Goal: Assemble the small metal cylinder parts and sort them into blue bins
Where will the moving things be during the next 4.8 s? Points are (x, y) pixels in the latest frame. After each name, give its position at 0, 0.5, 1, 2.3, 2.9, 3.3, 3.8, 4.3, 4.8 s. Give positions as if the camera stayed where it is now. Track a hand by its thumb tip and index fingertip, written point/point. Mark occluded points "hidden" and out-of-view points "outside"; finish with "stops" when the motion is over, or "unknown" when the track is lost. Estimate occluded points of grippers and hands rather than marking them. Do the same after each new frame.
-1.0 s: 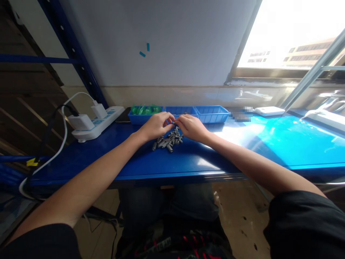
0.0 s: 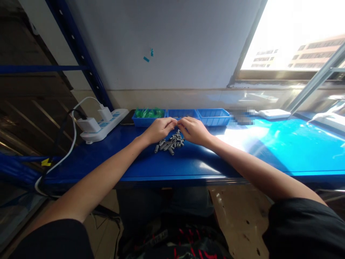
small metal cylinder part: (177, 123) (178, 121) (178, 123) (178, 123) (193, 107) hidden hidden hidden hidden
left hand: (177, 123)/(178, 125) (177, 126)/(178, 123) (178, 124)/(176, 127) (177, 126)/(176, 123) (174, 131)/(171, 130) (170, 136)/(169, 135) (167, 135)/(167, 135) (176, 127)/(175, 129) (176, 127)/(174, 127)
right hand: (179, 125)/(177, 126) (180, 123)/(179, 128) (180, 125)/(178, 124) (180, 125)/(177, 122) (195, 109)/(193, 111) (210, 111)/(212, 112) (182, 121)/(182, 120) (178, 128)/(176, 127) (180, 128)/(176, 127)

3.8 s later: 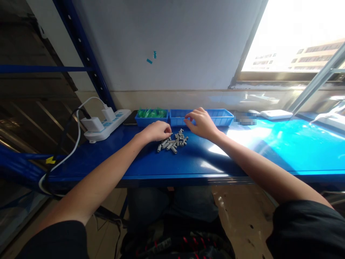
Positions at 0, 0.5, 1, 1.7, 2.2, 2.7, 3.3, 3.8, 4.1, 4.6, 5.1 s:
small metal cylinder part: hidden (178, 125) (179, 124) (180, 122) (196, 108) hidden hidden hidden hidden hidden hidden
left hand: (170, 135)/(170, 135) (179, 127)/(178, 128) (179, 127)/(177, 127) (178, 125)/(179, 123) (174, 136)/(170, 135) (172, 135)/(169, 136) (177, 123)/(176, 127) (178, 127)/(178, 125) (178, 125)/(176, 127) (178, 125)/(177, 127) (176, 128)/(178, 126)
right hand: (185, 120)/(184, 120) (180, 127)/(179, 127) (183, 128)/(179, 127) (181, 123)/(181, 126) (198, 109)/(198, 113) (187, 120)/(186, 115) (178, 127)/(181, 130) (180, 126)/(179, 129) (181, 128)/(178, 126) (182, 127)/(179, 127) (181, 128)/(179, 130)

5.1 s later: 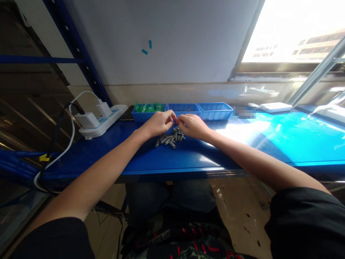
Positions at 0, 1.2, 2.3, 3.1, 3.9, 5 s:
small metal cylinder part: (176, 120) (173, 114) (176, 116) (177, 116) (215, 92) hidden
left hand: (174, 123)/(176, 121) (170, 116)/(174, 116) (178, 117)/(177, 117) (178, 120)/(179, 117) (168, 130)/(165, 130) (176, 120)/(173, 127)
right hand: (180, 122)/(177, 124) (177, 126)/(176, 123) (178, 121)/(177, 117) (178, 114)/(181, 122) (212, 95)/(216, 90) (177, 125)/(177, 125)

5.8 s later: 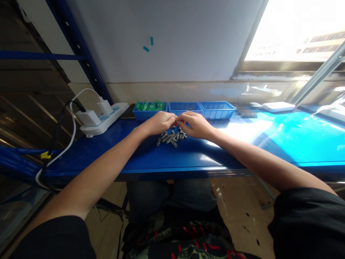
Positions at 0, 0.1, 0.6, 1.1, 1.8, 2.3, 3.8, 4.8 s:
left hand: (177, 118)/(174, 127) (176, 117)/(176, 122) (179, 121)/(178, 119) (178, 117)/(177, 120) (179, 115)/(177, 117) (179, 120)/(180, 116) (173, 127)/(172, 128) (179, 122)/(177, 124)
right hand: (180, 123)/(179, 125) (180, 120)/(180, 124) (181, 117)/(182, 123) (181, 119)/(179, 118) (181, 120)/(178, 115) (181, 116)/(182, 121) (178, 125)/(178, 121) (180, 121)/(179, 122)

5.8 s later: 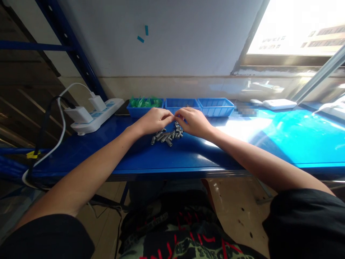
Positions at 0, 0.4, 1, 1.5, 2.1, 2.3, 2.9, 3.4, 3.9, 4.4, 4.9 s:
left hand: (174, 118)/(172, 123) (177, 120)/(174, 121) (175, 116)/(176, 113) (175, 112)/(173, 115) (176, 115)/(178, 111) (176, 117)/(177, 113) (175, 116)/(176, 119) (174, 114)/(175, 122) (175, 115)/(174, 114) stops
right hand: (176, 118)/(175, 117) (177, 118)/(175, 119) (177, 114)/(176, 119) (176, 116)/(175, 113) (179, 114)/(180, 119) (179, 114)/(179, 118) (177, 119)/(176, 117) (178, 115)/(181, 122) (177, 116)/(177, 114) (179, 116)/(178, 119) (178, 114)/(179, 118)

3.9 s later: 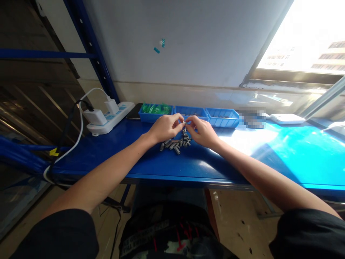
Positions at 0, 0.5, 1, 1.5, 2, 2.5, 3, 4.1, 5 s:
small metal cylinder part: hidden hidden hidden hidden hidden hidden (168, 135) (183, 125) (184, 125)
left hand: (184, 126)/(183, 124) (185, 125)/(184, 126) (184, 128)/(184, 125) (184, 127)/(184, 125) (186, 126)/(186, 122) (184, 122)/(182, 124) (169, 138)/(164, 138) (184, 125)/(182, 126) (186, 125)/(184, 130)
right hand: (186, 126)/(185, 124) (188, 127)/(186, 129) (187, 125)/(187, 129) (187, 126)/(185, 125) (188, 124)/(187, 126) (188, 122)/(186, 123) (215, 112)/(219, 107) (185, 128)/(184, 128) (186, 129)/(185, 128)

